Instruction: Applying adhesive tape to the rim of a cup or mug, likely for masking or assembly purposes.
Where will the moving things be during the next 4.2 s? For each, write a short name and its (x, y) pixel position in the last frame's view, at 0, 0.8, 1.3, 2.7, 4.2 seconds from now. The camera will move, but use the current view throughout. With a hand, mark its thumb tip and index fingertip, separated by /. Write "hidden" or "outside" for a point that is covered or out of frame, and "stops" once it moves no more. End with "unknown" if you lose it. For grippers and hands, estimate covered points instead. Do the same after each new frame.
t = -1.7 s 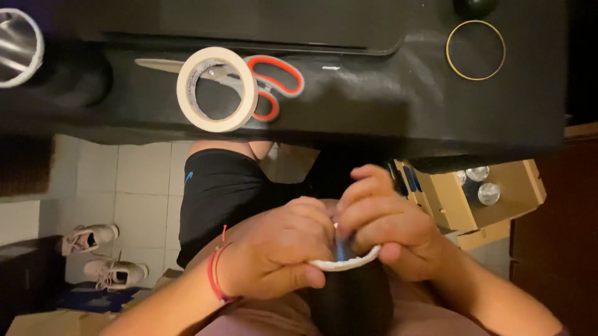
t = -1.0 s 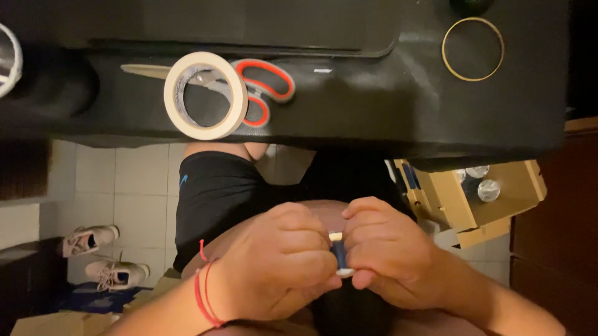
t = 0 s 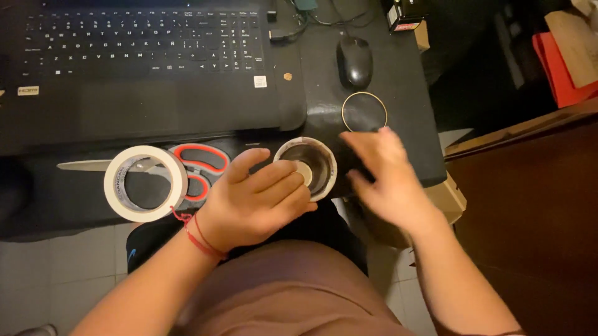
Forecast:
black cup with steel interior: (305, 172) (281, 200) (312, 210) (300, 158) (310, 156)
thin gold ring: (364, 113) (320, 157) (306, 156) stops
strip of white tape: (327, 189) (294, 233) (310, 251) (274, 169) (283, 164)
left hand: (319, 200)/(296, 194) (306, 225)/(263, 137) (322, 253)/(282, 168) (283, 194)/(270, 173) (275, 183)/(272, 171)
right hand: (350, 176)/(347, 136) (347, 138)/(340, 146) (383, 219)/(328, 171) (303, 180)/(290, 132) (312, 181)/(306, 134)

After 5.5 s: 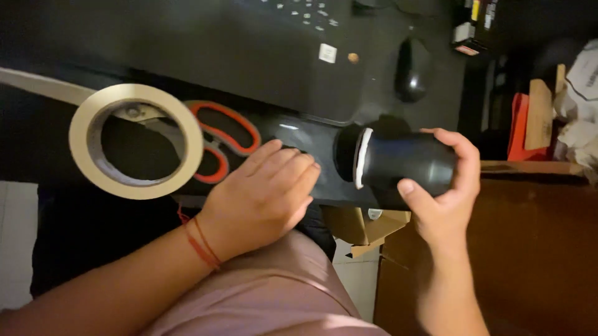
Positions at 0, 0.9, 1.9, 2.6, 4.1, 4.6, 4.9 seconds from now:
black cup with steel interior: (404, 163) (304, 294) outside (266, 335) (386, 177) (381, 172) (383, 172)
thin gold ring: hidden (299, 297) outside outside (373, 163) stops
strip of white tape: (362, 159) outside outside outside (397, 196) (398, 187) (409, 175)
left hand: (310, 197)/(316, 170) (281, 286)/(289, 268) outside outside (388, 139)/(366, 161) (381, 134)/(370, 147) (389, 131)/(372, 146)
right hand: (404, 181)/(438, 136) (338, 275)/(296, 239) outside outside (353, 205)/(395, 136) (369, 215)/(412, 139) (389, 206)/(411, 138)

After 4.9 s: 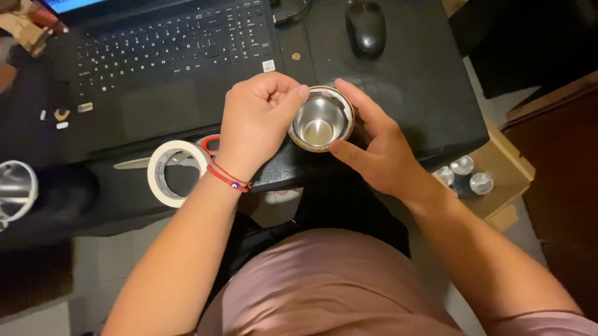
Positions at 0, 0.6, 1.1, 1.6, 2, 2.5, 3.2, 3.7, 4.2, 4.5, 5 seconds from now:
strip of white tape: (348, 114) (328, 92) (314, 92) (293, 136) (292, 138) (292, 133) (320, 92) (321, 94) (324, 95) stops
left hand: (303, 90)/(300, 107) (284, 111)/(263, 142) (285, 112)/(271, 144) (292, 95)/(279, 117) (292, 94)/(286, 117) (296, 97)/(294, 114) (291, 126)/(287, 160) (290, 130)/(290, 161) (303, 143)/(296, 167) (304, 144)/(307, 166) (304, 142)/(310, 165)
right hand: (330, 145)/(340, 85) (323, 147)/(335, 83) (300, 161)/(327, 82) (292, 162)/(312, 87) (291, 164)/(307, 87) (300, 159)/(302, 89) (298, 134)/(295, 118) (302, 135)/(295, 120) (321, 137)/(300, 123) (317, 132)/(299, 124) (357, 148)/(359, 93)

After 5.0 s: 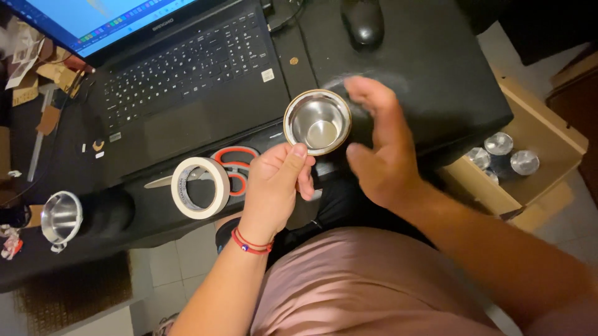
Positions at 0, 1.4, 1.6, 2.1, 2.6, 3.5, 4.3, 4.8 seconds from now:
black cup with steel interior: (318, 124) (321, 122) (321, 120) (324, 121) (323, 187) outside outside outside
thin gold ring: (317, 122) (320, 120) (320, 118) (323, 119) (323, 190) outside outside outside
strip of white tape: (320, 94) (324, 93) (324, 90) (329, 90) (324, 220) outside outside outside
left hand: (302, 144)/(312, 166) (309, 144)/(323, 162) (311, 143)/(324, 160) (299, 88)/(300, 89) (303, 154)/(304, 161) outside outside outside
right hand: (355, 144)/(347, 90) (343, 141)/(337, 98) (344, 138)/(338, 95) (358, 95)/(335, 90) (334, 150)/(329, 160) outside outside outside

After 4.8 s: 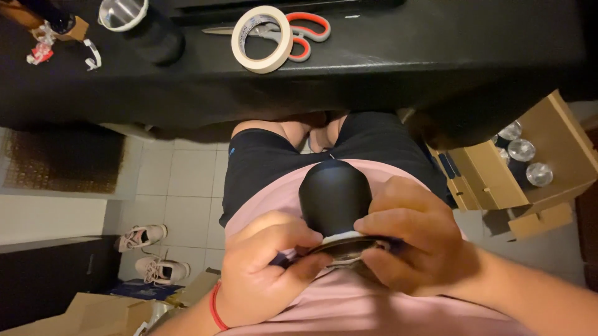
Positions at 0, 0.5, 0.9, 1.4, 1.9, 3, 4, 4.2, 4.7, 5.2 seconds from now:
black cup with steel interior: (335, 209) (332, 218) (328, 212) (320, 210) (328, 176) (340, 207) (381, 210) (385, 186) (342, 177) (337, 195)
thin gold ring: (340, 252) (339, 264) (334, 254) (315, 213) (328, 175) (322, 177) (366, 35) stops
strip of white tape: (340, 236) (341, 255) (334, 241) (316, 242) (355, 194) (335, 205) (382, 219) (384, 200) (328, 169) (335, 165)
left hand: (329, 250)/(315, 245) (326, 261)/(324, 265) (319, 249)/(315, 248) (280, 196)/(286, 196) (288, 167)/(297, 134) (298, 212)/(309, 210) (363, 60)/(362, 54) (348, 65)/(361, 42) (322, 194)/(315, 121) (325, 182)/(325, 157)
right hand: (367, 246)/(357, 225) (356, 250)/(338, 239) (353, 242)/(334, 226) (361, 248)/(304, 170) (341, 214)/(317, 142) (366, 186)/(312, 165) (421, 230)/(363, 168) (403, 212)/(378, 144) (343, 207)/(341, 137) (357, 205)/(343, 129)

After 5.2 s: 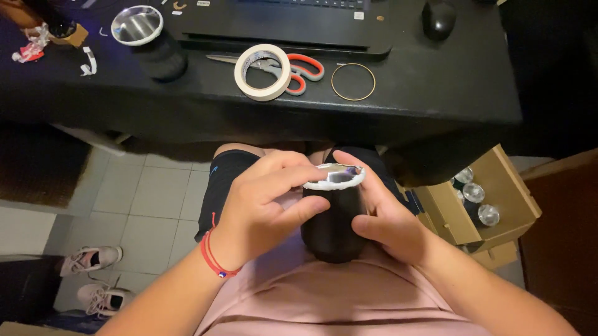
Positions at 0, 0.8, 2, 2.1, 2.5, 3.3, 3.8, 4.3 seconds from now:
black cup with steel interior: (334, 213) (333, 213) (306, 229) (305, 230) (293, 221) (287, 212) (274, 212) (277, 261)
strip of white tape: (334, 186) (332, 193) (339, 195) (342, 195) (354, 187) (331, 196) (353, 197) (385, 204)
left hand: (324, 200)/(327, 177) (310, 196)/(317, 184) (312, 188)/(313, 204) (309, 187)/(314, 203) (276, 171)/(294, 192) (293, 183)/(291, 182) (244, 181)/(287, 180) (248, 290)/(322, 172)
right hand: (355, 221)/(337, 156) (355, 227)/(332, 161) (364, 185)/(364, 197) (368, 187)/(368, 198) (401, 179)/(405, 186) (412, 203)/(429, 218) (461, 190)/(460, 190) (504, 131)/(511, 146)

